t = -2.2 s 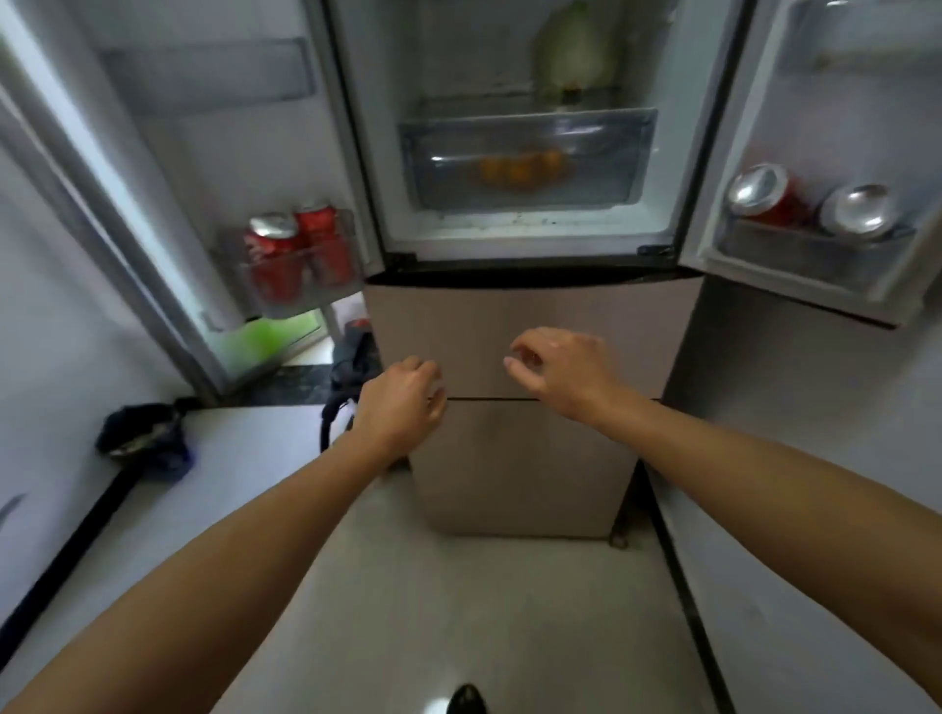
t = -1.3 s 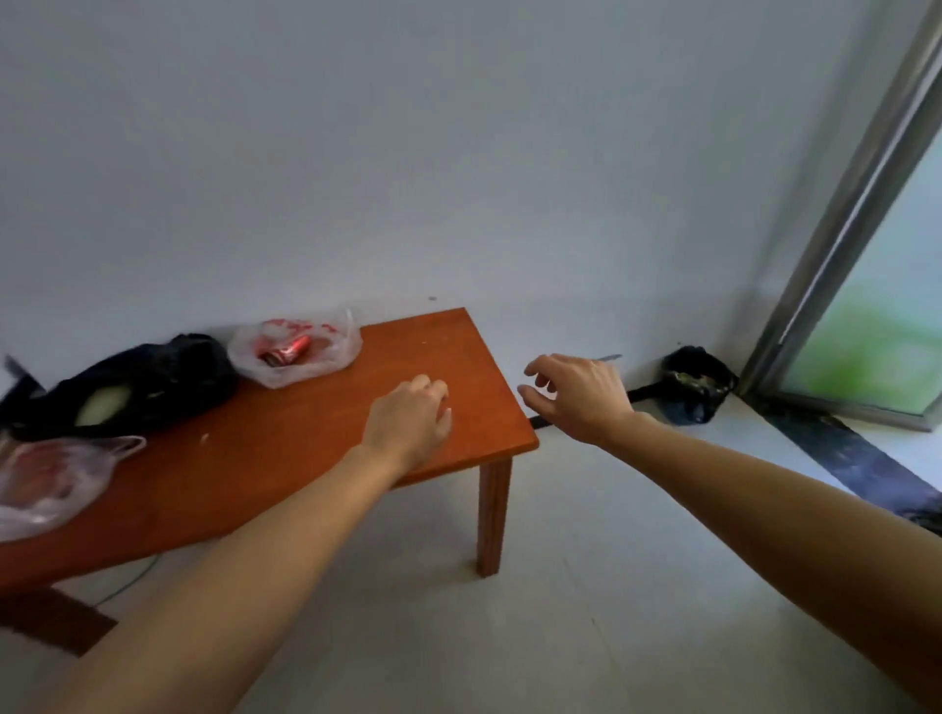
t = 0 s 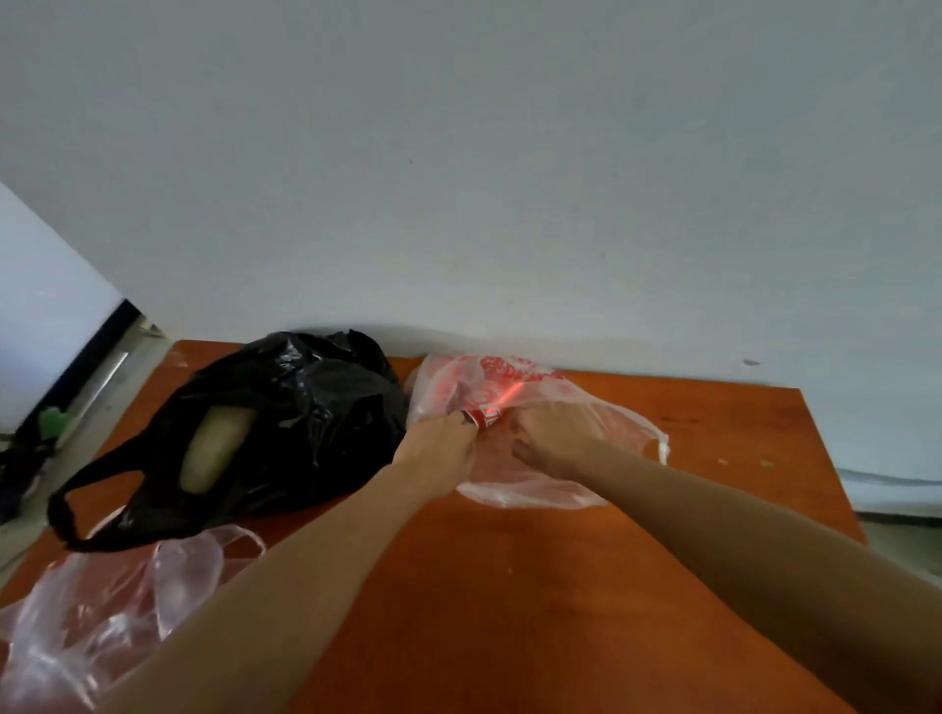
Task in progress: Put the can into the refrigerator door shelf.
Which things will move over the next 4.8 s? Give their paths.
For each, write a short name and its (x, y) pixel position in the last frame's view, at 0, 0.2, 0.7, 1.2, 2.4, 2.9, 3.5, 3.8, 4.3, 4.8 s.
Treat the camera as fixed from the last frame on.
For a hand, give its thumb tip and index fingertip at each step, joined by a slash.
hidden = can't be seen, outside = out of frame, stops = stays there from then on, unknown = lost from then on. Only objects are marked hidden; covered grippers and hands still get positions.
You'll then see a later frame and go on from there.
red cola can: (493, 403) (493, 403) (475, 403) (523, 382) (790, 504) hidden hidden hidden hidden hidden
red cola can: hidden hidden (442, 377) (476, 430) (674, 468) hidden hidden hidden hidden hidden
translucent plastic bag with red print: (523, 431) (517, 423) (494, 406) (513, 422) (522, 425) stops
left hand: (472, 435)/(471, 428) (450, 416)/(453, 404) (444, 408)/(429, 363) (463, 428)/(476, 402) (657, 504)/(669, 420) unknown
right hand: (511, 437)/(517, 433) (482, 420)/(484, 411) (471, 411)/(464, 385) (504, 380)/(535, 367) (770, 539)/(825, 457) unknown

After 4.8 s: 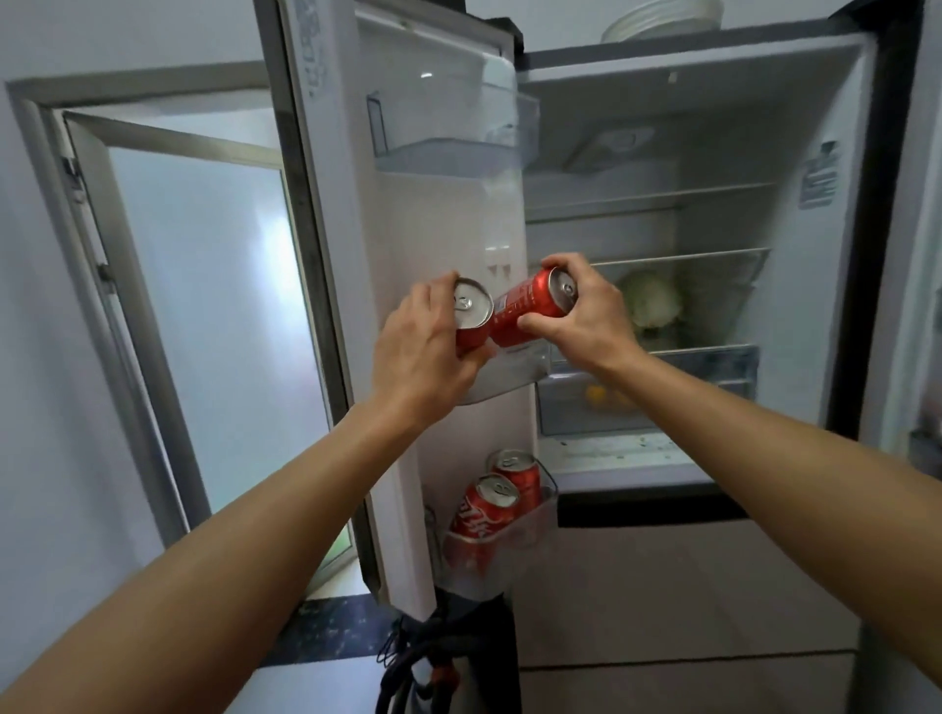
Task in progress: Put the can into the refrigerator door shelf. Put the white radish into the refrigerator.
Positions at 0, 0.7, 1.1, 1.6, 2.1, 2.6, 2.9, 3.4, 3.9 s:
red cola can: (531, 306) (512, 320) stops
red cola can: (469, 314) (470, 354) (458, 355) stops
left hand: (493, 346)/(451, 275) (498, 384)/(455, 330) (401, 599)/(379, 578) unknown
right hand: (518, 318)/(542, 261) (522, 341)/(530, 282) (480, 462)/(463, 426) unknown

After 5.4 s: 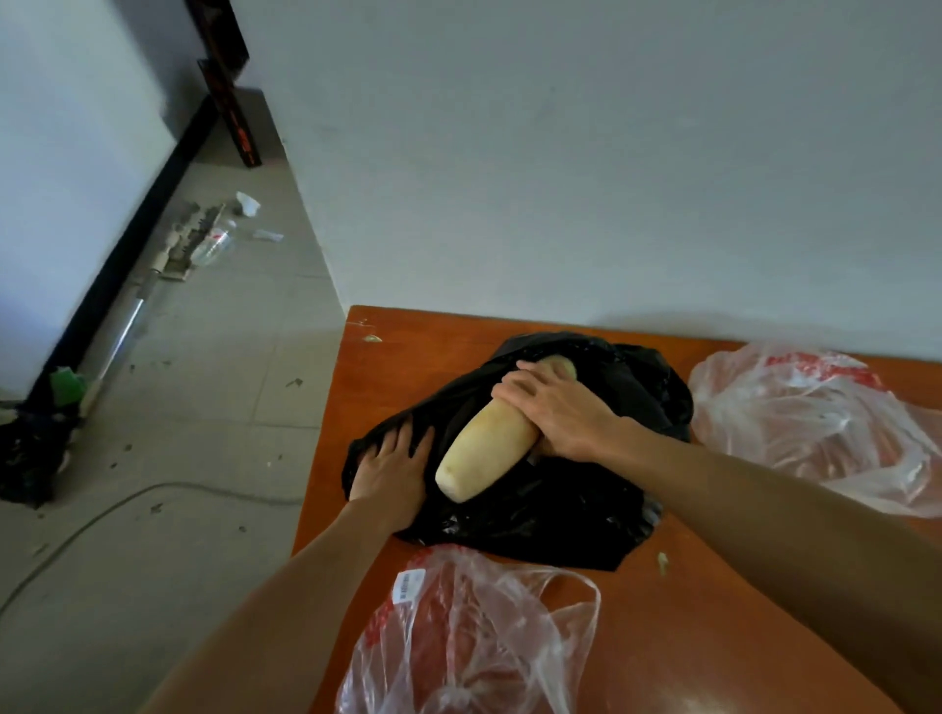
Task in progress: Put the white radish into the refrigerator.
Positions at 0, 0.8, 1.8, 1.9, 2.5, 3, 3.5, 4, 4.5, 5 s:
white radish: (502, 431) outside hidden hidden hidden hidden hidden hidden hidden hidden
black plastic bag: (530, 456) (618, 536) hidden hidden hidden hidden hidden hidden hidden hidden
left hand: (416, 483)/(427, 420) (747, 480)/(733, 452) unknown
right hand: (531, 450)/(492, 390) outside unknown

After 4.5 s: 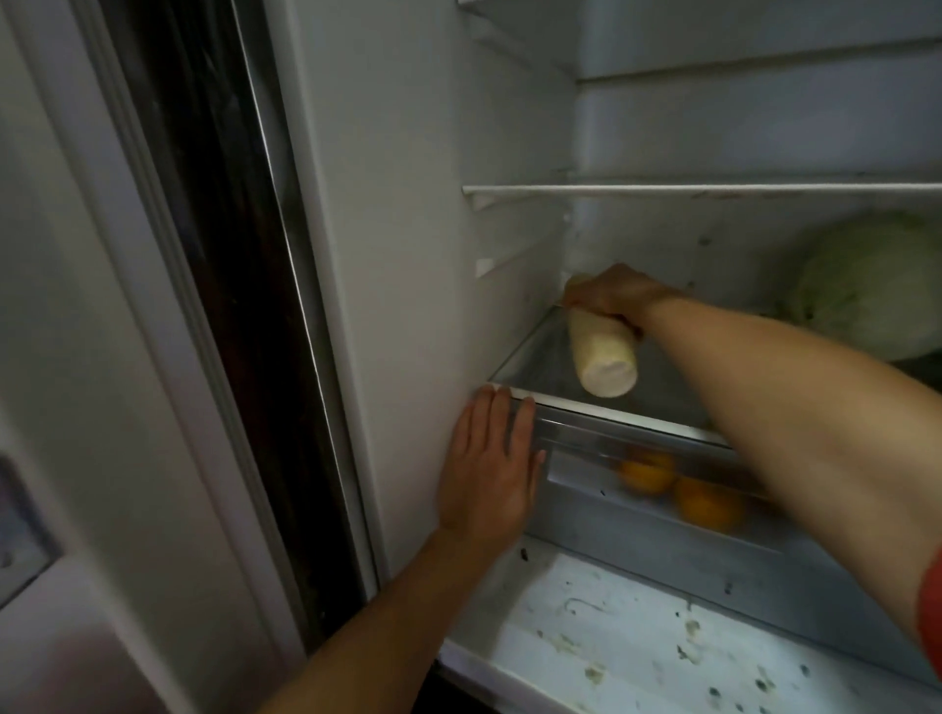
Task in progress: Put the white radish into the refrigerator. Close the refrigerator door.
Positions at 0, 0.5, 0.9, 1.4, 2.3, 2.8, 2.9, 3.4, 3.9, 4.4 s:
white radish: (598, 339) (577, 335) (575, 333) (575, 333) (575, 333) hidden hidden hidden hidden hidden
refrigerator door with torn white and cream papers: (88, 427) (88, 427) (88, 427) (88, 427) (88, 427) outside outside (252, 366) (413, 273) (386, 317)
left hand: (537, 444)/(519, 397) (530, 446)/(519, 397) (507, 481)/(508, 412) outside outside unknown
right hand: (558, 303)/(586, 303) (575, 292)/(589, 308) (661, 381)/(669, 360) outside outside unknown

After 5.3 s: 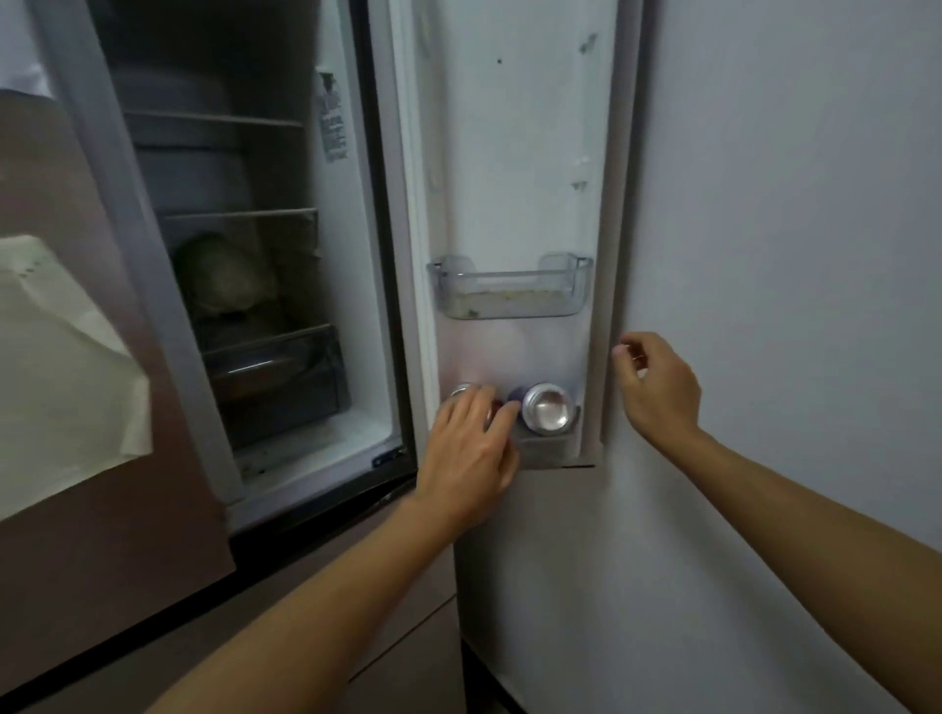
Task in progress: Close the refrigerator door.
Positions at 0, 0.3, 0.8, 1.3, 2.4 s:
refrigerator door with cream paper sheet: (508, 213) (498, 229) (488, 227) (464, 250) (306, 261)
left hand: (508, 446)/(509, 407) (556, 432)/(542, 389) (511, 463)/(500, 411) (379, 519)/(360, 457) (213, 410)/(179, 355)
right hand: (622, 348)/(621, 344) (612, 343)/(603, 355) (596, 388)/(600, 389) (555, 411)/(564, 384) (286, 457)/(265, 412)

